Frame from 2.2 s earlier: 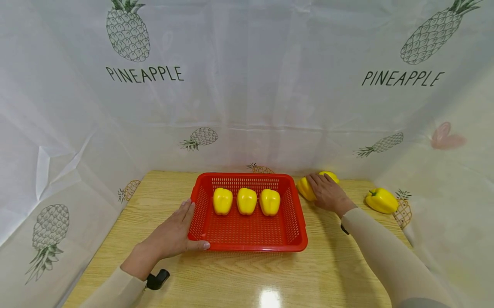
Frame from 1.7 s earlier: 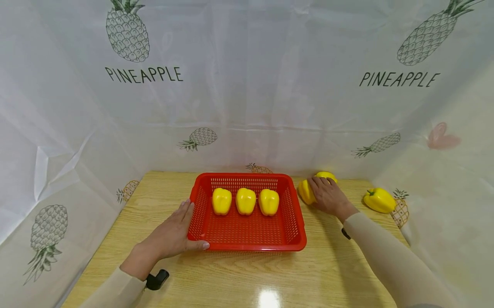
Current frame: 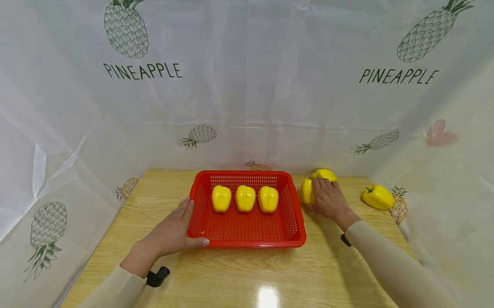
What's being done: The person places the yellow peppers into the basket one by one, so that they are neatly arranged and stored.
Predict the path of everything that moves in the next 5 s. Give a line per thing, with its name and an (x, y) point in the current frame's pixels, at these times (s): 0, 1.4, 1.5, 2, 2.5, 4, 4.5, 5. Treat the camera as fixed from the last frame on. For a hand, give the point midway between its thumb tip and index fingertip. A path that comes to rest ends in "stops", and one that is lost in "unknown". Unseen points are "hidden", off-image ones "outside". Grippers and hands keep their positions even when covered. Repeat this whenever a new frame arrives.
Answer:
yellow bell pepper: (309, 192) (267, 190) (260, 191) (229, 204) (219, 210) (215, 222) stops
right hand: (313, 194) (270, 193) (262, 195) (231, 209) (221, 216) (216, 227) stops

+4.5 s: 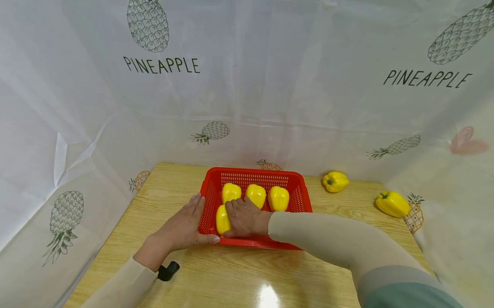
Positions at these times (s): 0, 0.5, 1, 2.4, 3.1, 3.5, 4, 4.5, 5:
right hand: (225, 226) (224, 225) (223, 220) (239, 198) (272, 184) (307, 182) (352, 187) (385, 197) (396, 202)

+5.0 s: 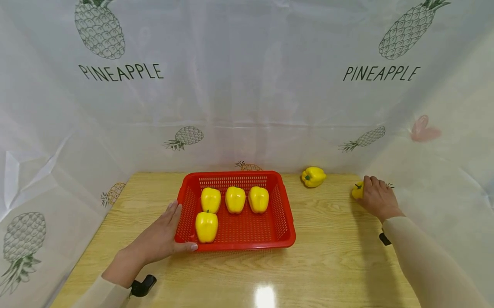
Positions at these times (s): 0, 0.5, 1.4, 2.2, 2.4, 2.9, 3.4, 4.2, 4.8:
yellow bell pepper: (363, 192) (362, 192) (350, 195) (337, 199) (337, 199) (338, 200) (331, 199) (313, 191) (283, 191)
right hand: (367, 192) (369, 190) (356, 199) (342, 200) (343, 201) (343, 202) (338, 203) (318, 195) (287, 193)

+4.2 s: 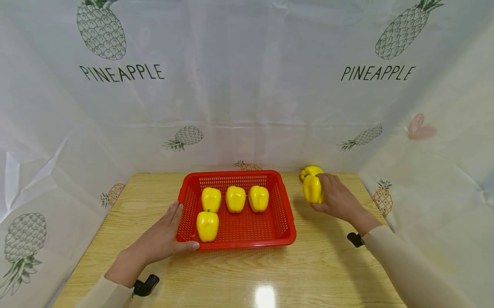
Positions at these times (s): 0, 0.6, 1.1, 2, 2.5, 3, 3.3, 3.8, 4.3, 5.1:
yellow bell pepper: (313, 189) (284, 188) (262, 194) (236, 211) (232, 219) (231, 223) stops
right hand: (317, 193) (287, 192) (265, 196) (237, 216) (234, 224) (234, 229) stops

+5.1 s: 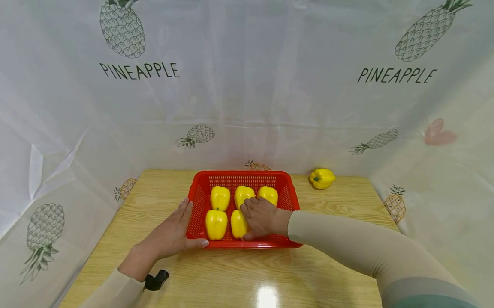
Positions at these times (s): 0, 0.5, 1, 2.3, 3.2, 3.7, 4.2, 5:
right hand: (245, 229) (243, 228) (244, 223) (279, 185) (326, 175) (325, 178) (324, 177) (329, 181)

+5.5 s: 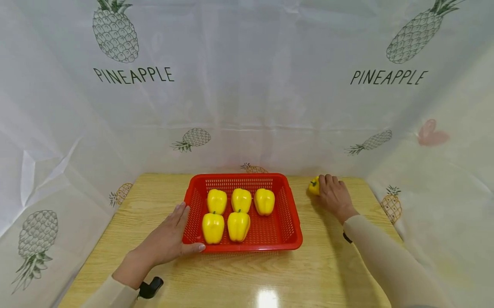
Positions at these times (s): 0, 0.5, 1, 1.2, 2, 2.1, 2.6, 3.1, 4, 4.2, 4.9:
yellow bell pepper: (316, 187) (318, 196) (318, 201) (318, 202) (318, 206) (319, 206) (319, 207) (319, 207) (316, 199) (313, 197) (306, 193)
right hand: (322, 189) (323, 197) (324, 203) (325, 206) (320, 202) (321, 204) (324, 209) (325, 210) (322, 202) (319, 201) (312, 196)

